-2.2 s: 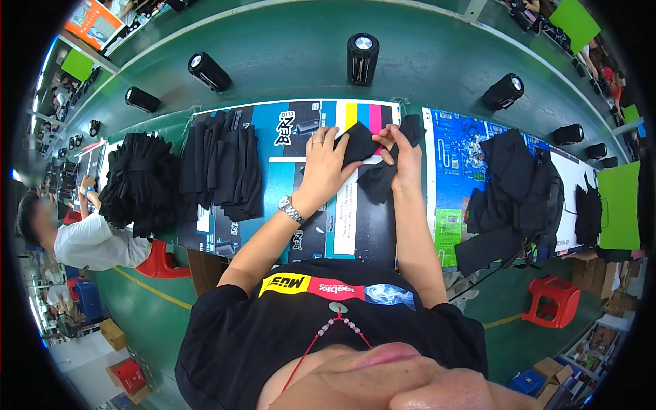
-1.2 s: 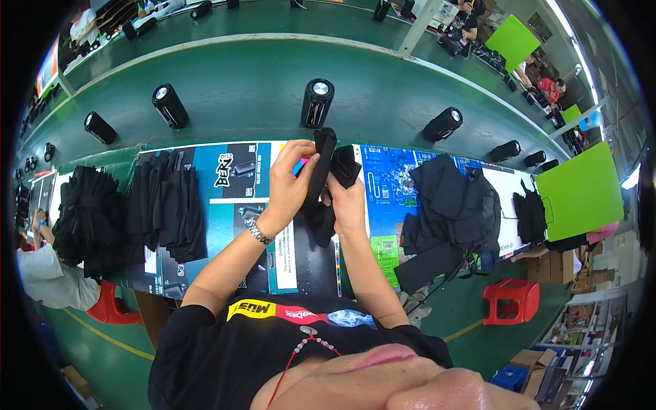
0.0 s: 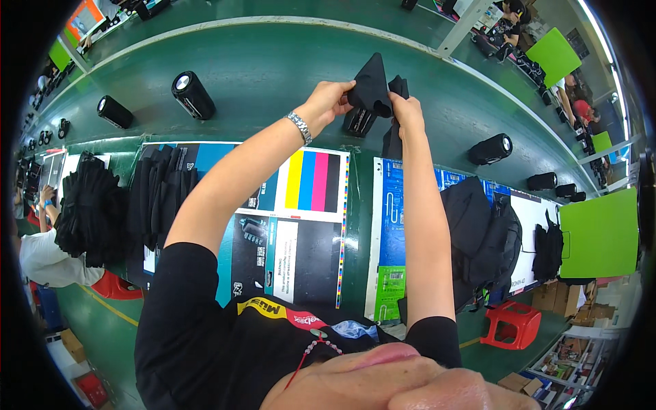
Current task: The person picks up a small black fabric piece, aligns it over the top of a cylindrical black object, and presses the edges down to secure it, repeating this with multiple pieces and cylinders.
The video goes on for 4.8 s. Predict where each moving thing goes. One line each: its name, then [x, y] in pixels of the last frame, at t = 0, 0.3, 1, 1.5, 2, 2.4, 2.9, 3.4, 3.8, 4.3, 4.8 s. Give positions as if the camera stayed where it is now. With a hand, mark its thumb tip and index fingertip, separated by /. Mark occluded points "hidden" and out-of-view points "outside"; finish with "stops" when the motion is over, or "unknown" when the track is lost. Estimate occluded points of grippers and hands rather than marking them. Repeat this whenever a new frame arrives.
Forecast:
black cylindrical speaker: [359, 120] [359, 120] [359, 120] [359, 120] [416, 121] [403, 127] [401, 120] [409, 133] [401, 132] [414, 130] [426, 131]
black fabric sleeve: [370, 87] [366, 88] [381, 108] [392, 123] [404, 127] [391, 124] [409, 106] [408, 122] [410, 110] [425, 114] [424, 137]
black fabric sleeve: [396, 118] [394, 111] [407, 135] [415, 128] [405, 168] [385, 194] [394, 185] [401, 177] [422, 118] [458, 146] [447, 117]
left hand: [354, 79]/[356, 85] [351, 82]/[354, 89] [386, 94]/[388, 101] [382, 106]/[377, 106] [390, 72]/[414, 101] [376, 73]/[413, 94] [333, 75]/[352, 83] [417, 111]/[407, 115] [430, 108]/[418, 101] [410, 70]/[416, 82] [405, 101]/[419, 116]
right hand: [388, 92]/[388, 98] [387, 85]/[391, 91] [401, 109]/[401, 118] [405, 124]/[408, 129] [417, 121]/[411, 120] [413, 132]/[386, 137] [392, 110]/[424, 103] [402, 128]/[428, 121] [405, 111]/[420, 113] [457, 121]/[453, 120] [436, 114]/[433, 116]

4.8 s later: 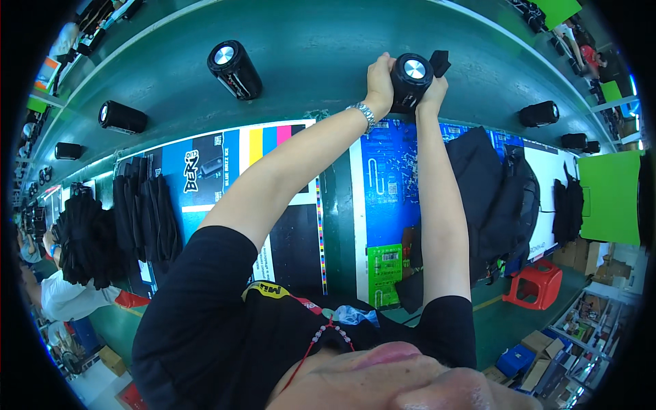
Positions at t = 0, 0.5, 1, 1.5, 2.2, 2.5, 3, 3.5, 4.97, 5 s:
black cylindrical speaker: [409, 82] [434, 187] stops
black cylindrical speaker: [235, 70] [235, 70] [235, 70] [235, 70] [235, 70] [235, 70] [235, 70] [235, 70] [373, 65] [364, 59]
black fabric sleeve: [407, 89] [429, 190] stops
black fabric sleeve: hidden hidden [308, 135] [300, 139] [290, 161] [291, 177] [303, 128] [343, 47] [378, 76] [373, 69]
black fabric sleeve: [439, 64] [403, 155] [316, 127] [328, 182] [346, 166] [321, 171] [358, 112] [384, 39] [408, 73] [399, 100]
left hand: [382, 51]/[403, 66] [332, 94]/[344, 96] [295, 160]/[293, 150] [273, 134]/[287, 125] [232, 142]/[254, 125] [265, 167]/[285, 145] [269, 111]/[293, 99] [329, 31]/[334, 32] [349, 19]/[381, 35] [337, 16]/[375, 28]
right hand: [424, 62]/[422, 64] [454, 105]/[424, 113] [301, 132]/[296, 127] [322, 131]/[317, 135] [310, 163]/[307, 159] [294, 174]/[293, 160] [332, 110]/[330, 105] [373, 35]/[380, 35] [395, 67]/[391, 75] [397, 64]/[386, 73]

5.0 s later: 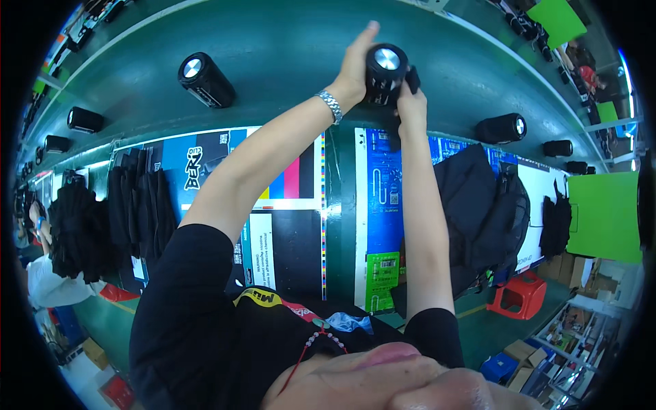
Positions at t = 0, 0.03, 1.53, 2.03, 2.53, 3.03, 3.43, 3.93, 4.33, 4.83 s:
black cylindrical speaker: [384, 74] [377, 67] [406, 89] [416, 85] [483, 118] stops
black fabric sleeve: [383, 82] [379, 76] [413, 69] [414, 92] [480, 119] stops
black fabric sleeve: [412, 80] [402, 107] [460, 95] [436, 63] [476, 130] [260, 174] [257, 182] [297, 178] [332, 59] [334, 58]
left hand: [360, 24]/[390, 42] [348, 20]/[384, 35] [391, 21]/[406, 31] [389, 58]/[413, 72] [330, 75]/[352, 76] [260, 144]/[263, 138] [234, 144]/[256, 139] [279, 137]/[294, 136] [303, 43]/[303, 41] [326, 32]/[330, 51]
right hand: [400, 74]/[395, 81] [402, 72]/[390, 79] [454, 64]/[446, 67] [426, 61]/[420, 65] [513, 108]/[481, 100] [297, 138]/[276, 137] [309, 154]/[287, 145] [345, 133]/[322, 127] [354, 39]/[355, 37] [359, 64]/[353, 66]

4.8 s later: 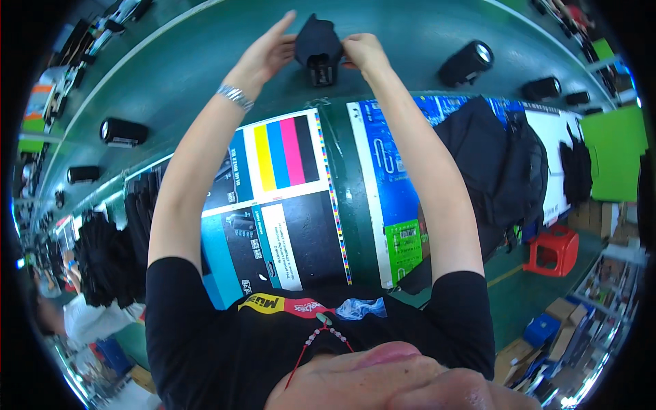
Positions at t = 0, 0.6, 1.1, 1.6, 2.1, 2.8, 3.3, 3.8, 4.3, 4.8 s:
black cylindrical speaker: [322, 68] [322, 68] [318, 48] [295, 57] [310, 55] [342, 53] [347, 52] [409, 80] stops
black fabric sleeve: [318, 43] [344, 64] [320, 56] [279, 37] [311, 33] [343, 41] [348, 57] [407, 83] stops
bunch of black fabric sleeves: [173, 223] [173, 223] [173, 223] [173, 223] [173, 223] [173, 223] [173, 223] [173, 220] [168, 237] [176, 226]
left hand: [304, 20]/[314, 37] [331, 47]/[331, 45] [301, 8]/[326, 13] [237, 27]/[248, 17] [322, 17]/[320, 18] [315, 5]/[349, 14] [314, 34]/[320, 37] [185, 203]/[172, 205] [139, 229]/[137, 227] [144, 208]/[138, 207]
right hand: [346, 44]/[340, 48] [369, 62]/[368, 62] [362, 42]/[348, 51] [289, 58]/[316, 23] [304, 56]/[344, 32] [372, 6]/[343, 16] [380, 31]/[367, 29] [366, 37]/[354, 42] [197, 191]/[202, 177] [206, 195]/[209, 192]

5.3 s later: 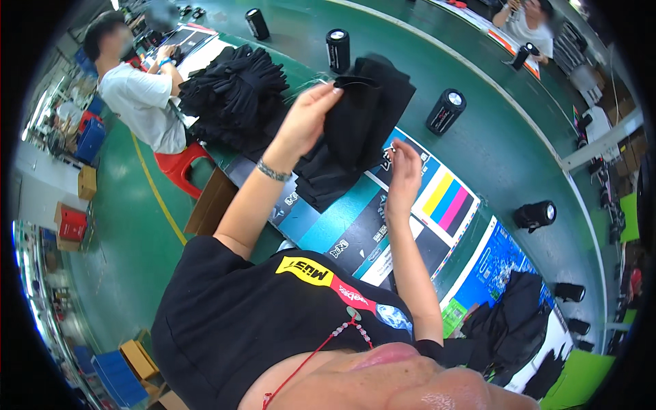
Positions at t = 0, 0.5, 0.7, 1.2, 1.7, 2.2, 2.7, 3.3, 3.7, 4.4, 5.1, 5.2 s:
black cylindrical speaker: [446, 112] [446, 112] [446, 112] [446, 112] [446, 112] [446, 112] [446, 112] [446, 112] [446, 112] [446, 112] [552, 165] [556, 162]
black fabric sleeve: hidden hidden hidden hidden [414, 195] [450, 203] [498, 141] [495, 150] [500, 164] [497, 176] [531, 162] [529, 150]
bunch of black fabric sleeves: [367, 111] [377, 165] [376, 163] [398, 184] [450, 199] [473, 230] [510, 160] [506, 174] [507, 189] [489, 211] [497, 197] [511, 190]
left hand: [345, 92]/[355, 92] [374, 140]/[370, 141] [370, 133]/[370, 130] [367, 131]/[376, 133] [410, 171]/[416, 170] [460, 176]/[450, 185] [492, 122]/[487, 121] [503, 124]/[493, 129] [507, 149]/[508, 156] [507, 151]/[502, 148] [501, 145]/[497, 145] [497, 142]/[493, 140]
right hand: [404, 148]/[397, 143] [397, 157]/[394, 148] [390, 151]/[384, 140] [417, 170]/[415, 159] [439, 188]/[443, 170] [473, 214]/[472, 202] [512, 146]/[516, 146] [505, 154]/[511, 165] [512, 168]/[512, 176] [508, 188]/[509, 190] [526, 168]/[519, 169] [516, 165]/[517, 165]

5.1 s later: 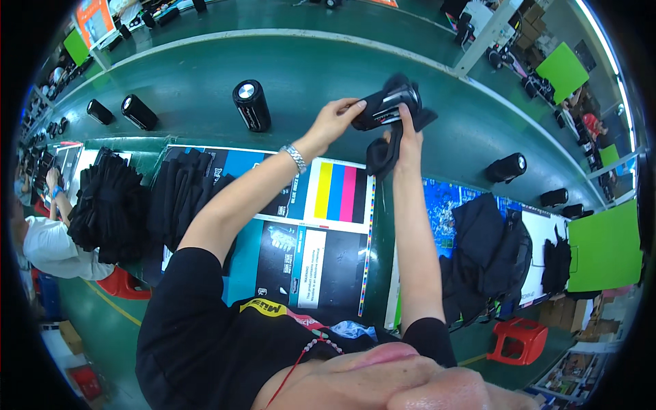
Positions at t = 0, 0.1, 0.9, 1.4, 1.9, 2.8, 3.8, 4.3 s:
black cylindrical speaker: [386, 108] [386, 101] [405, 114] [414, 127] [423, 131] stops
black fabric sleeve: [398, 98] [388, 88] [391, 103] [404, 108] [426, 139] stops
bunch of black fabric sleeves: [383, 154] [394, 138] [392, 140] [408, 134] [438, 156] [450, 154] [353, 223] [341, 232]
left hand: [361, 100]/[360, 100] [354, 99]/[353, 98] [386, 91]/[375, 88] [404, 96]/[391, 92] [407, 73]/[401, 78] [391, 96]/[396, 102] [289, 167]/[296, 164] [311, 198]/[312, 179]
right hand: [400, 106]/[394, 110] [386, 110]/[390, 108] [374, 117]/[384, 113] [390, 112]/[393, 114] [419, 142]/[424, 138] [469, 130]/[455, 133] [361, 183]/[360, 190] [330, 205]/[337, 197]

